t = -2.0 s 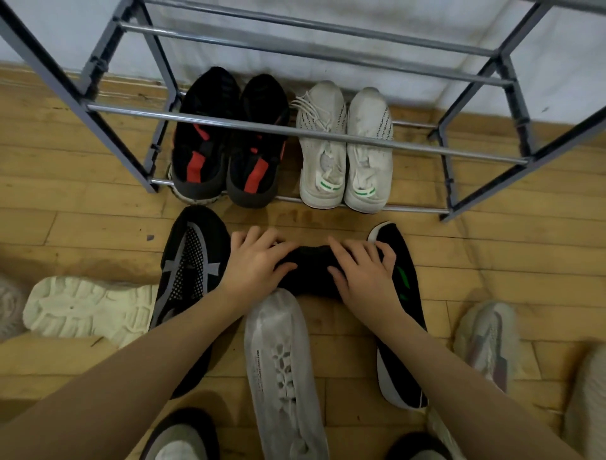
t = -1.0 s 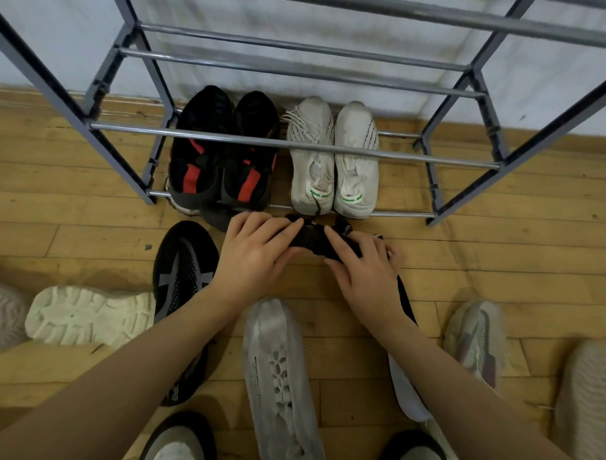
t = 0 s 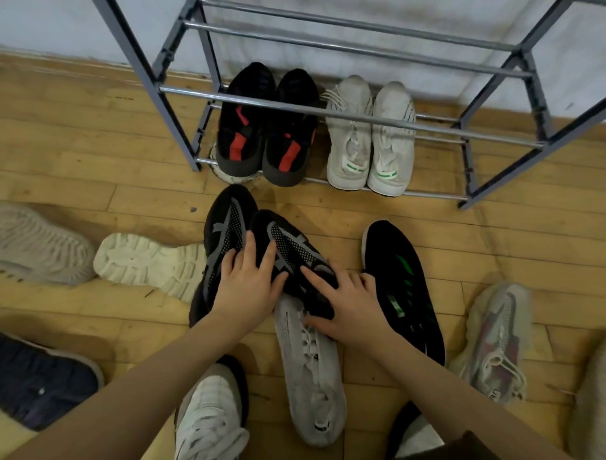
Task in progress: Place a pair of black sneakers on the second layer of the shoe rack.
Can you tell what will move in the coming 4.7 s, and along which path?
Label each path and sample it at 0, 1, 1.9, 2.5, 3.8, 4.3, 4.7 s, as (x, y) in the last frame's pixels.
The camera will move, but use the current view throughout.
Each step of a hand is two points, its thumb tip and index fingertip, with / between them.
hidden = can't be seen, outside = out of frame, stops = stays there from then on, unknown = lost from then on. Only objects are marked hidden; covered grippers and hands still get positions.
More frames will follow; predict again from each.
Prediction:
black sneaker with grey mesh pattern: (298, 266) (192, 212) (187, 245) (164, 230) (121, 185) (236, 72) (240, 19)
black sneaker with grey mesh pattern: (220, 251) (220, 251) (232, 257) (222, 257) (215, 186) (324, 77) (310, 20)
left hand: (284, 272)/(270, 237) (153, 212)/(128, 181) (214, 250)/(187, 210) (190, 269)/(165, 227) (151, 255)/(135, 217) (256, 133)/(247, 89) (262, 58)/(252, 22)
right hand: (300, 315)/(305, 262) (180, 273)/(188, 228) (239, 251)/(240, 221) (222, 244)/(222, 218) (211, 274)/(209, 226) (298, 150)/(305, 114) (285, 56)/(294, 40)

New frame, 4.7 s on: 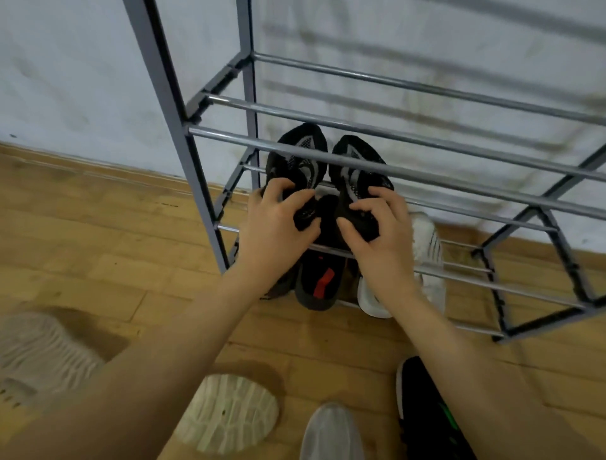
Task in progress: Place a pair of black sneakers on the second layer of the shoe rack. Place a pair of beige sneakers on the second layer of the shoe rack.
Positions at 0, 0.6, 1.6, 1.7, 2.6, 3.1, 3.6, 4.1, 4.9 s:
black sneaker with grey mesh pattern: (296, 175) (286, 185) (290, 192) stops
black sneaker with grey mesh pattern: (360, 185) (347, 193) (348, 194) stops
cream and grey sneaker with chunky sole: (204, 408) (204, 408) (204, 408) (204, 408) (188, 410) (169, 436) (199, 363) (236, 397) (230, 418)
left hand: (318, 218)/(312, 188) (300, 229)/(301, 202) (285, 248)/(283, 208) (266, 265)/(262, 231) (190, 393)/(194, 357) (154, 433)/(154, 406) (185, 376)/(174, 341) (214, 407)/(211, 376) (243, 412)/(223, 366)
right hand: (340, 219)/(349, 206) (320, 229)/(327, 204) (321, 258)/(325, 221) (315, 273)/(315, 239) (213, 420)/(229, 365) (209, 414)/(209, 388) (238, 355)/(235, 334) (266, 373)/(273, 346) (253, 378)/(253, 348)

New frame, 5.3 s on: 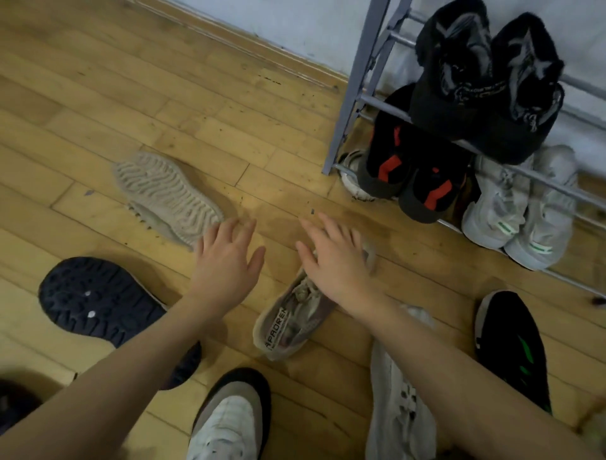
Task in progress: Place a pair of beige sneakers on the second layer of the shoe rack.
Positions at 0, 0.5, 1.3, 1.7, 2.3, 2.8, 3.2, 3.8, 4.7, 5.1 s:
beige sneaker with yellow accent and round badge: (169, 201) (168, 199) (299, 209) (404, 263) (422, 256) (435, 277) (418, 290) (420, 303) (426, 314) (426, 314)
left hand: (263, 246)/(251, 217) (184, 220)/(162, 198) (301, 217)/(295, 186) (416, 283)/(420, 257) (441, 266)/(440, 235) (461, 261)/(457, 231) (421, 317)/(414, 272) (405, 313)/(401, 277) (582, 347)/(588, 321) outside
right hand: (298, 240)/(301, 215) (195, 244)/(199, 205) (318, 234)/(321, 210) (429, 313)/(430, 283) (468, 302)/(466, 279) (489, 314)/(479, 295) (449, 345)/(463, 308) (444, 336)/(448, 303) outside outside

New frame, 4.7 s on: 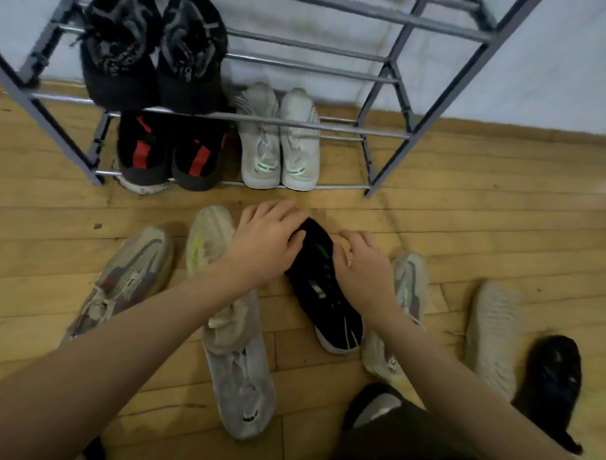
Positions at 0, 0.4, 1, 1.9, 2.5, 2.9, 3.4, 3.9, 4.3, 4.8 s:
beige sneaker with yellow accent and round badge: (218, 275) (218, 275) (218, 275) (218, 275) (218, 275) (218, 275) (218, 275) (216, 266) (219, 264) (231, 136)
beige sneaker with yellow accent: (492, 340) (492, 340) (495, 324) (346, 234) (298, 285) (306, 277) (326, 267) (323, 262) (318, 249) (356, 128)
left hand: (301, 229)/(306, 210) (428, 259)/(435, 248) (488, 301)/(491, 286) (337, 208)/(318, 161) (310, 250)/(306, 213) (295, 256)/(290, 228) (310, 252)/(309, 233) (259, 308)/(238, 266) (240, 299)/(239, 272) (264, 211)/(261, 174)
right hand: (337, 242)/(339, 235) (452, 282)/(460, 272) (474, 326)/(503, 318) (329, 249)/(339, 215) (307, 296)/(314, 262) (319, 284)/(323, 255) (335, 269)/(340, 247) (301, 309)/(301, 274) (306, 291)/(303, 273) (331, 204)/(330, 173)

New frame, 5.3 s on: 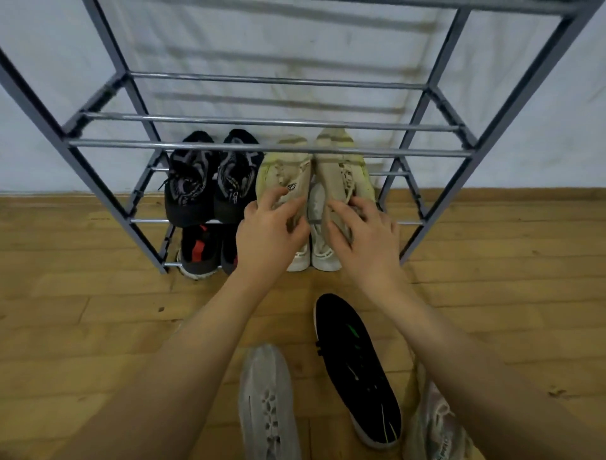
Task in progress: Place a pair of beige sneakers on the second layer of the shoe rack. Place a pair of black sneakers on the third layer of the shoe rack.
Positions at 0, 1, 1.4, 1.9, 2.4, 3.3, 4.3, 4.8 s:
beige sneaker with yellow accent and round badge: (285, 185) (296, 177) stops
black sneaker with orange marks: outside outside outside outside outside outside (347, 330) (315, 334)
left hand: (303, 216)/(302, 195) (307, 213)/(301, 187) (308, 218)/(299, 190) (386, 281)/(388, 261) (547, 380)/(551, 365) outside (319, 320)/(318, 300) (291, 330)/(292, 313)
right hand: (331, 221)/(331, 201) (328, 210)/(326, 190) (331, 214)/(329, 193) (423, 300)/(422, 275) (572, 426)/(585, 412) outside (338, 350)/(337, 326) (302, 358)/(307, 335)

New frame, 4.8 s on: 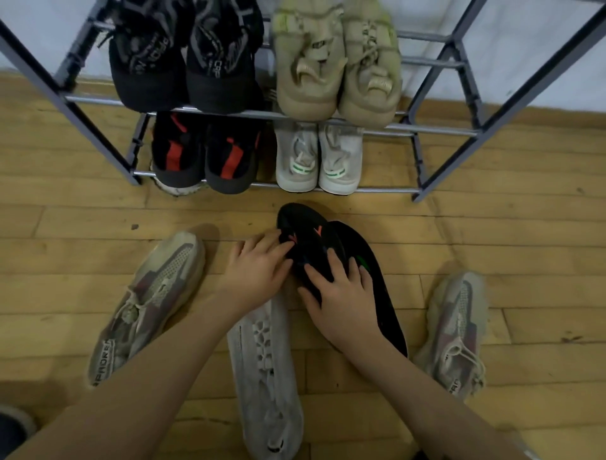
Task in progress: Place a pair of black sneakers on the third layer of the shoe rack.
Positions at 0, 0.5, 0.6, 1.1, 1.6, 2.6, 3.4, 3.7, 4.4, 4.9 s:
black sneaker with green stripes and navy sole: (13, 429) (13, 429) (13, 429) (13, 429) (15, 413) (26, 360) (110, 273) (224, 263) (256, 280) (253, 269)
left hand: (290, 259)/(292, 239) (174, 181)/(187, 141) (101, 155)/(112, 113) outside outside outside (10, 262)/outside (170, 240)/(164, 211) (284, 250)/(285, 225) (351, 235)/(350, 221)
right hand: (303, 290)/(309, 266) (211, 188)/(216, 164) (158, 171)/(166, 148) outside outside outside (90, 285)/(79, 257) (228, 273)/(224, 248) (325, 256)/(327, 240) (370, 266)/(374, 248)

